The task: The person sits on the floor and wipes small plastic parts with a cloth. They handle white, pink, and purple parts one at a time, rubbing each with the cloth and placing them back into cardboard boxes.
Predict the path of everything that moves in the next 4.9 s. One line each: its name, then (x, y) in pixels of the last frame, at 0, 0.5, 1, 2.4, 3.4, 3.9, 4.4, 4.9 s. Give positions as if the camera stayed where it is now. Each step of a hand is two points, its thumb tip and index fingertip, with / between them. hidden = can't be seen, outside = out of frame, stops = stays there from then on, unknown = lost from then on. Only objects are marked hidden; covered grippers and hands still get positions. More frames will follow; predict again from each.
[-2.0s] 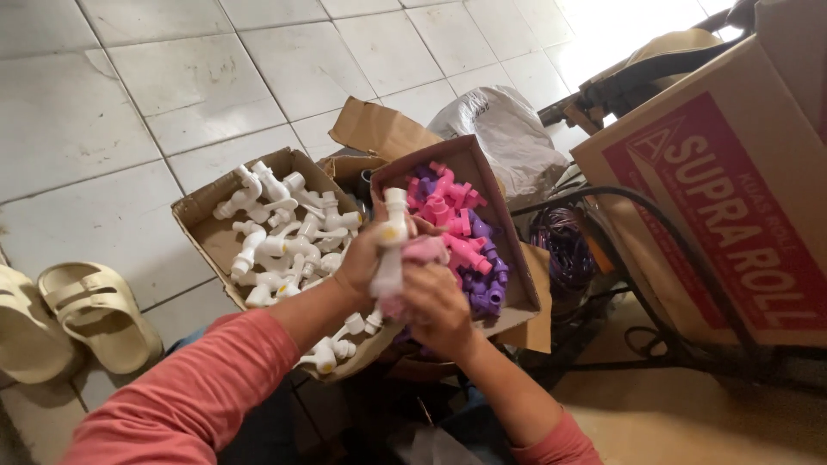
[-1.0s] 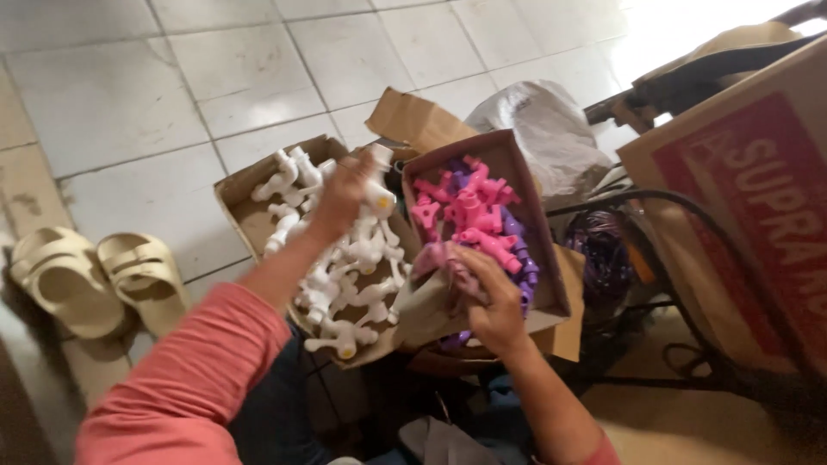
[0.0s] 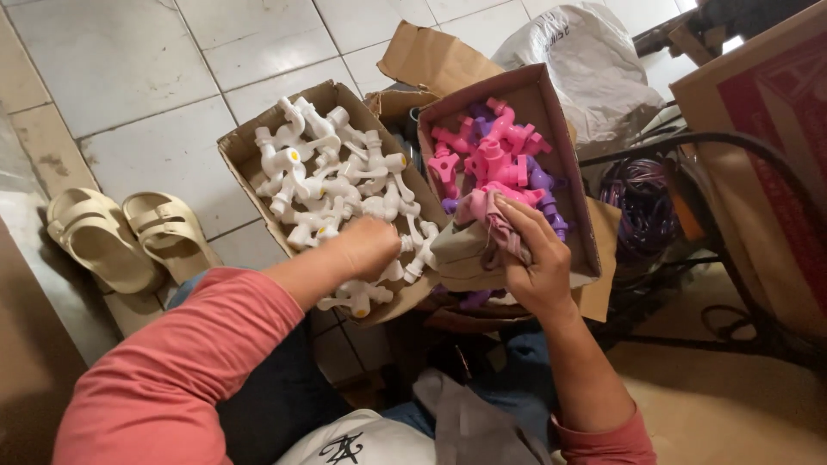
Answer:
pink and beige cloth: (476, 240) (474, 242) (445, 230) (641, 241) (634, 257) (567, 237) (521, 231) (475, 228)
white plastic tap: (403, 248) (412, 244) (437, 207) hidden hidden hidden hidden hidden
purple plastic tap with red dot: hidden hidden hidden hidden (482, 268) (534, 238) (486, 194) (474, 173)
left hand: (375, 263)/(379, 258) (397, 257)/(405, 243) (455, 255)/(450, 222) (492, 260)/(491, 259) (469, 275)/(473, 270) (537, 260)/(536, 228) (483, 210)/(478, 180) (465, 185)/(468, 159)
right hand: (500, 231)/(496, 204) (493, 233)/(490, 207) (448, 259)/(426, 240) (664, 259)/(707, 259) (640, 282)/(654, 265) (534, 261)/(574, 222) (488, 237)/(536, 221) (476, 247)/(484, 208)

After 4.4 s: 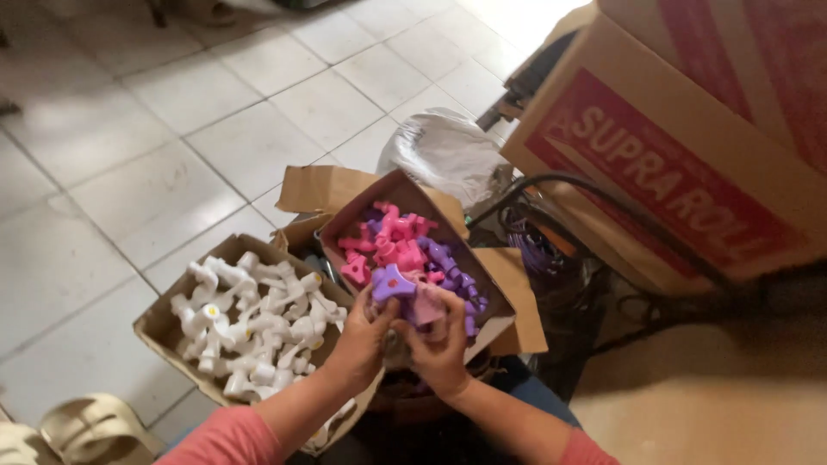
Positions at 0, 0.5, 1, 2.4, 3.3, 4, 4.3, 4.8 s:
pink and beige cloth: (424, 307) (384, 320) (391, 311) (429, 276) (397, 298) (422, 282) (412, 274) (399, 302)
purple plastic tap with red dot: (392, 285) (381, 276) (398, 290) (419, 332) (385, 298) (405, 305) (405, 307) (388, 284)
left hand: (392, 300)/(384, 276) (364, 287)/(365, 263) (382, 303)/(384, 270) (385, 295)/(424, 325) (336, 268)/(392, 297) (360, 279)/(399, 280) (359, 282)/(397, 286) (336, 264)/(368, 253)
right hand: (400, 323)/(432, 294) (391, 336)/(384, 301) (413, 333)/(376, 327) (435, 296)/(431, 281) (390, 344)/(381, 335) (436, 320)/(428, 298) (431, 299)/(416, 281) (407, 333)/(409, 314)

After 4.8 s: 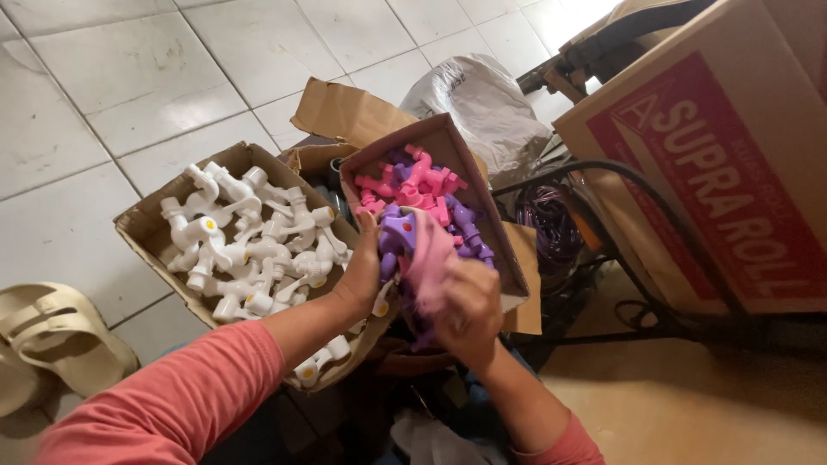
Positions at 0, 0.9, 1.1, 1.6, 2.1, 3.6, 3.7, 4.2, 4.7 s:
pink and beige cloth: (430, 262) (419, 282) (410, 291) (412, 275) (522, 392) (590, 336) (582, 331) (552, 289) (483, 284)
purple plastic tap with red dot: (399, 234) (397, 223) (402, 232) (385, 215) (401, 216) (401, 250) (401, 250) hidden hidden
purple plastic tap with red dot: hidden hidden hidden hidden hidden hidden hidden (464, 286) (450, 314)
left hand: (365, 204)/(394, 198) (389, 232)/(389, 190) (394, 232)/(404, 198) (366, 217)/(376, 203) (417, 243)/(405, 222) (413, 344)/(426, 337) (418, 344)/(428, 336) (450, 282)/(477, 281) (452, 338)/(462, 318)
right hand: (432, 297)/(439, 278) (417, 302)/(406, 284) (411, 309)/(402, 289) (414, 293)/(412, 273) (544, 379)/(554, 361) (636, 360)/(659, 356) (629, 352)/(645, 351) (565, 323)/(591, 305) (459, 315)/(492, 303)

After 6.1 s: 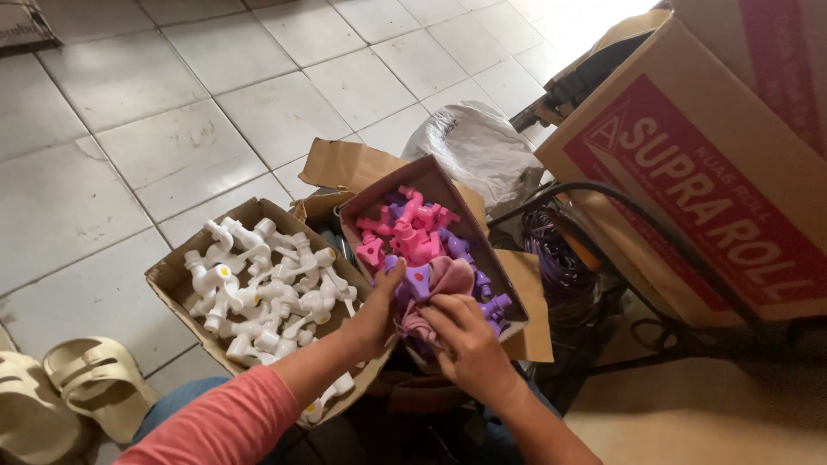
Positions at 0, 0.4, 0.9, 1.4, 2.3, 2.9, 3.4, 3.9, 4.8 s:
pink and beige cloth: (437, 294) (429, 295) (408, 262) (415, 278) (413, 269) (440, 264) (436, 267) (422, 266) (401, 281)
purple plastic tap with red dot: (415, 280) (413, 276) (413, 294) (413, 310) (408, 303) (403, 296) (396, 277) (399, 285) (372, 263)
left hand: (405, 261)/(435, 284) (403, 258)/(429, 281) (398, 248)/(410, 245) (402, 271)/(425, 303) (406, 261)/(420, 311) (389, 240)/(418, 296) (362, 233)/(410, 282) (371, 230)/(437, 255) (361, 228)/(388, 272)
right hand: (429, 331)/(421, 308) (405, 337)/(399, 316) (393, 333)/(381, 306) (432, 296)/(413, 291) (426, 300)/(412, 289) (475, 277)/(463, 262) (435, 300)/(425, 286) (423, 300)/(422, 290) (397, 332)/(382, 314)

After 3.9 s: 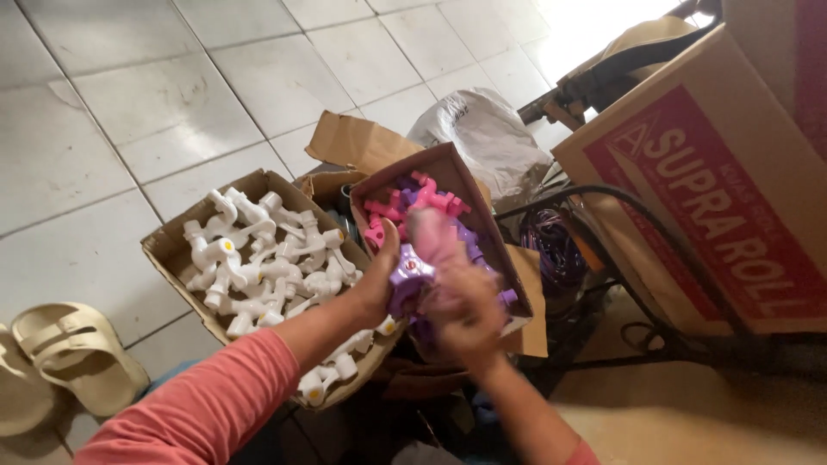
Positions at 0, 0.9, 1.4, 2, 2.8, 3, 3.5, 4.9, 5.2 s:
pink and beige cloth: (439, 256) (417, 270) (424, 274) (427, 271) (441, 266) (431, 279) (440, 307) (440, 285) (434, 254)
purple plastic tap with red dot: (411, 273) (392, 250) (387, 246) (424, 245) (425, 251) (423, 247) (422, 263) (406, 305) (418, 301)
left hand: (387, 214)/(449, 245) (383, 213)/(407, 261) (376, 211)/(395, 223) (389, 225)/(422, 223) (396, 223)/(415, 237) (388, 245)/(411, 259) (396, 215)/(424, 230) (406, 235)/(429, 278) (426, 231)/(433, 278)
right hand: (438, 290)/(438, 280) (408, 321)/(396, 302) (432, 302)/(422, 282) (410, 295)/(404, 274) (409, 298)/(395, 283) (423, 306)/(419, 294) (461, 287)/(452, 280) (467, 298)/(447, 280) (449, 279)/(437, 272)

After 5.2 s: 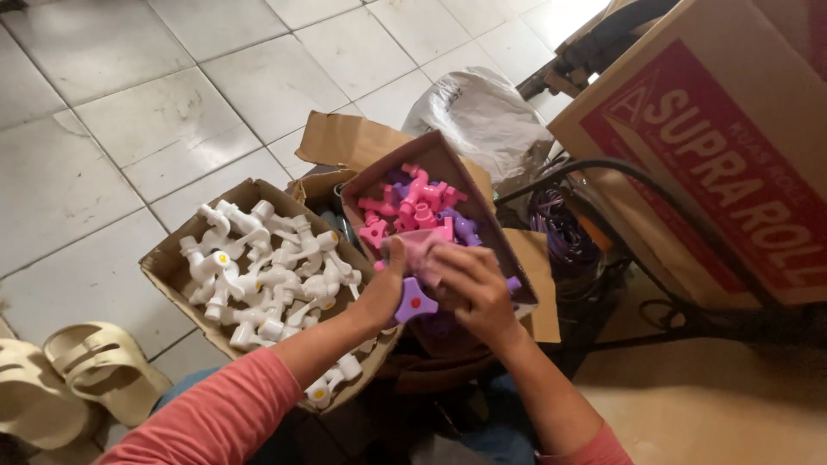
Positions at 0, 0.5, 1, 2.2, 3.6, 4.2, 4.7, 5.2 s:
pink and beige cloth: (424, 252) (448, 257) (414, 277) (414, 233) (416, 300) (437, 287) (451, 263) (482, 261)
purple plastic tap with red dot: (413, 300) (413, 293) hidden (348, 244) (415, 267) (423, 323) (436, 299) (419, 247)
left hand: (410, 229)/(430, 274) (404, 228)/(430, 268) (417, 266)/(410, 284) (343, 175)/(377, 210) (417, 267)/(424, 284) (413, 265)/(436, 267) (453, 321)/(449, 253) (429, 292)/(434, 259)
right hand: (441, 276)/(428, 269) (480, 279)/(455, 263) (443, 318)/(431, 305) (423, 299)/(420, 281) (418, 310)/(421, 280) (421, 298)/(431, 285) (452, 277)/(466, 259) (489, 262)/(494, 247)

